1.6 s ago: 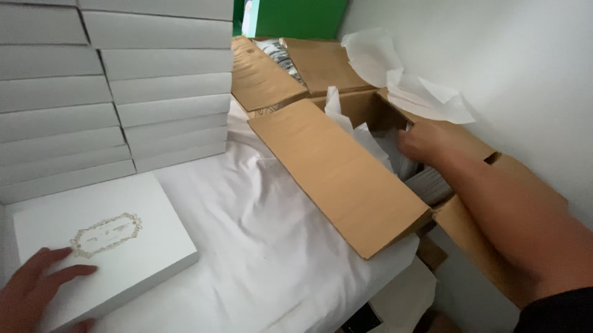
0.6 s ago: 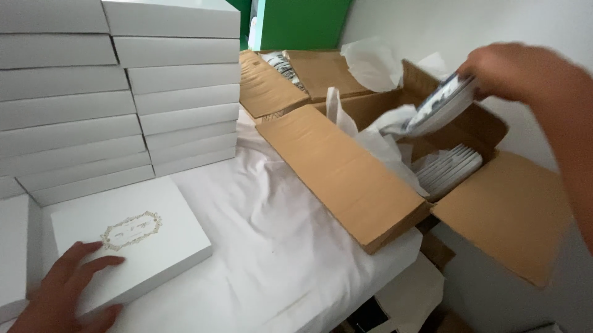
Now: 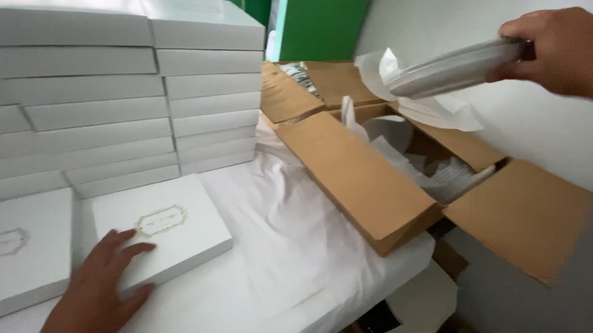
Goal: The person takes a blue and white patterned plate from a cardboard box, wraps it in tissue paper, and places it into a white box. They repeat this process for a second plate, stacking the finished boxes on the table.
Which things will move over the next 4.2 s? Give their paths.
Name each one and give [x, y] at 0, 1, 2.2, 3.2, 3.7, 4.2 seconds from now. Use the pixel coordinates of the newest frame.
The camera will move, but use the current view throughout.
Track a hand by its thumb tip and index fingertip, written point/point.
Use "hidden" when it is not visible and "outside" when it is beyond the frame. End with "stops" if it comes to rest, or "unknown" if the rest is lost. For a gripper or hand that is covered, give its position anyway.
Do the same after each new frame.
blue and white floral plate: [454, 61] [230, 299] [243, 299] [285, 212] [280, 213] [280, 213]
blue and white floral plate: [458, 75] hidden [217, 321] stops
white tissue paper sheet: hidden hidden [162, 312] [209, 298] [202, 289] [201, 256]
left hand: [150, 290]/[151, 250] [120, 270]/[126, 225] [158, 287]/[144, 305] [159, 278]/[148, 284] [152, 269]/[154, 275] [125, 278]/[144, 277]
right hand: [485, 78]/[525, 60] [274, 332]/[268, 303] [278, 259]/[283, 275] [317, 214]/[318, 225] [237, 247]/[243, 240] [268, 232]/[260, 221]

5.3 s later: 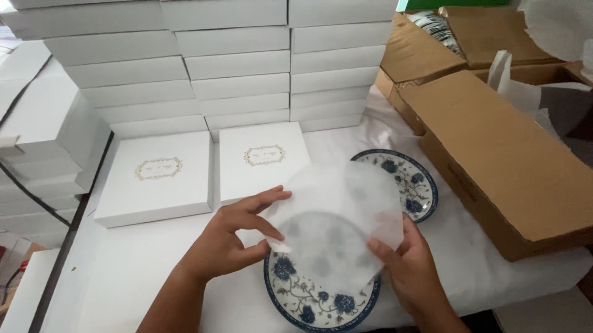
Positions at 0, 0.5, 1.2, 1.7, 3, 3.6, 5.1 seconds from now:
blue and white floral plate: [396, 184] [396, 184] [396, 184] [396, 184] [388, 186] [325, 253] [371, 245]
white tissue paper sheet: [335, 224] [332, 248] [324, 272] [319, 273] [321, 273] [321, 273] [348, 298]
left hand: [263, 241]/[283, 240] [270, 267]/[269, 265] outside/[271, 318] [324, 329]/[277, 242] outside/[268, 237] [253, 269]/[226, 226] [268, 271]/[253, 227]
right hand: [370, 240]/[377, 207] [374, 259]/[385, 216] [384, 263]/[390, 234] [345, 292]/[355, 235] [428, 204]/[420, 195] [381, 250]/[370, 227] [403, 237]/[393, 220]

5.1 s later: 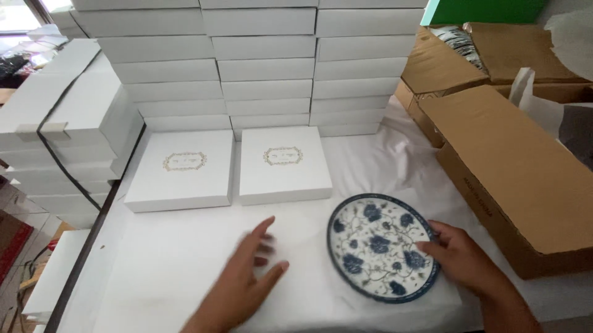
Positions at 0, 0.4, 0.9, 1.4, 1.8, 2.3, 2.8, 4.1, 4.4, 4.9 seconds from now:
blue and white floral plate: [383, 247] [384, 267] [384, 267] [384, 267] [384, 267] [384, 267] [384, 267] [384, 267] [384, 267] [385, 249]
white gift box with gold emblem: [284, 162] [284, 162] [279, 164] [253, 247] [256, 293] [250, 296] [248, 261] [249, 235] [251, 254] [268, 240]
left hand: [282, 262]/[270, 221] [259, 212]/[229, 184] [253, 204]/[222, 165] [222, 249]/[175, 192] outside/[214, 254] [231, 318]/[177, 240] [213, 260]/[213, 251] [160, 290]/[196, 230] [156, 326]/[189, 253] [223, 332]/[241, 256]
right hand: [415, 244]/[406, 227] [363, 185]/[382, 161] [310, 206]/[320, 158] [298, 294]/[313, 242] [300, 329]/[304, 271] [301, 303]/[281, 272] [261, 260]/[254, 229] [300, 224]/[332, 124] [346, 214]/[349, 157] [423, 226]/[431, 222]

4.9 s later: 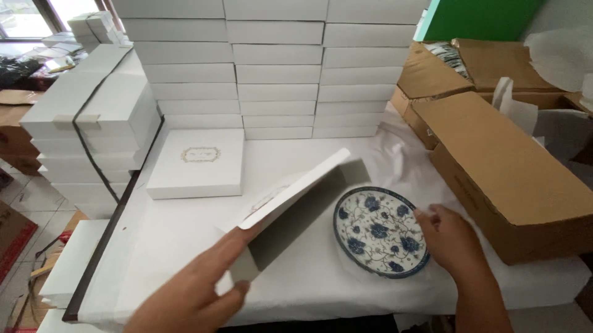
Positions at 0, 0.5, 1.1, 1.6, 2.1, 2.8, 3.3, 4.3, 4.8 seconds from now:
blue and white floral plate: [382, 232] [378, 233] [389, 218] [376, 221] hidden hidden hidden [314, 187] [316, 180]
white tissue paper sheet: hidden [425, 279] [423, 280] [407, 285] hidden hidden hidden hidden hidden
white gift box with gold emblem: [283, 211] [281, 196] [281, 196] [288, 197] [321, 213] [327, 230] [324, 211] [316, 208] [314, 203]
left hand: [244, 286]/[260, 222] [311, 269]/[316, 247] [326, 266]/[319, 239] [338, 280]/[334, 235] [383, 328]/[384, 295] [287, 232]/[284, 211] [283, 228]/[292, 218] [247, 231]/[231, 180] [267, 222]/[258, 188]
right hand: [415, 213]/[423, 212] [418, 230]/[404, 222] [437, 232]/[429, 200] [419, 231]/[415, 209] [390, 226]/[384, 202] [372, 247]/[362, 228] [408, 222]/[380, 208] [328, 228]/[342, 226] [343, 222]/[366, 191]

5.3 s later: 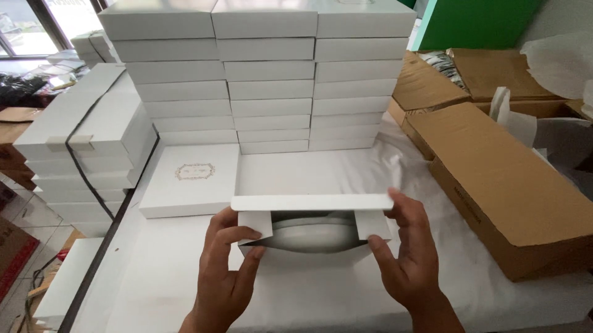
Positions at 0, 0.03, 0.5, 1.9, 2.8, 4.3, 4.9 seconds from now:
white gift box with gold emblem: [313, 233] [314, 234] [312, 242] [311, 239] [311, 252] [313, 243] [315, 237]
left hand: [257, 247]/[256, 237] [258, 247]/[257, 237] [257, 252]/[255, 216] [265, 250]/[264, 237] [294, 273]/[292, 257] [277, 253]/[282, 253] [274, 254]/[244, 202]
right hand: [376, 238]/[391, 204] [376, 237]/[390, 205] [382, 236]/[378, 224] [365, 251]/[362, 225] [318, 264]/[312, 261] [355, 250]/[357, 247] [355, 252]/[381, 195]

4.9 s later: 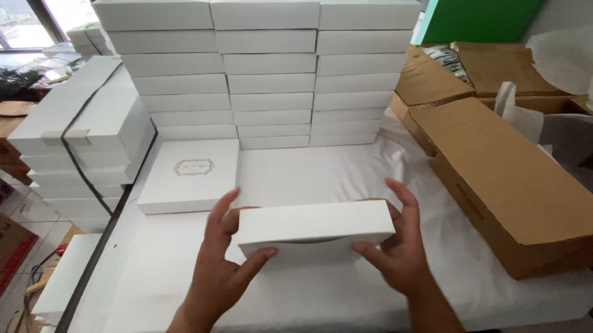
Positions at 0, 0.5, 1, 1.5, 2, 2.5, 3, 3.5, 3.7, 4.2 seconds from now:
white gift box with gold emblem: [315, 233] [307, 262] [310, 251] [311, 238] [310, 224] [305, 194] [299, 178] [298, 178] [299, 179] [302, 191]
left hand: [273, 250]/[242, 198] [232, 266]/[280, 278] [260, 285]/[269, 274] [245, 245]/[279, 240] [265, 243]/[216, 196] [281, 213]/[270, 193] [281, 194]/[276, 180] [287, 196]/[283, 186] [279, 206]/[256, 191] [278, 214]/[275, 198]
right hand: [355, 248]/[382, 191] [357, 264]/[352, 256] [373, 271]/[367, 232] [347, 293]/[348, 229] [346, 233]/[344, 203] [365, 183]/[349, 200] [339, 187]/[334, 172] [318, 186]/[318, 185] [315, 191]/[317, 188] [334, 204]/[332, 194]

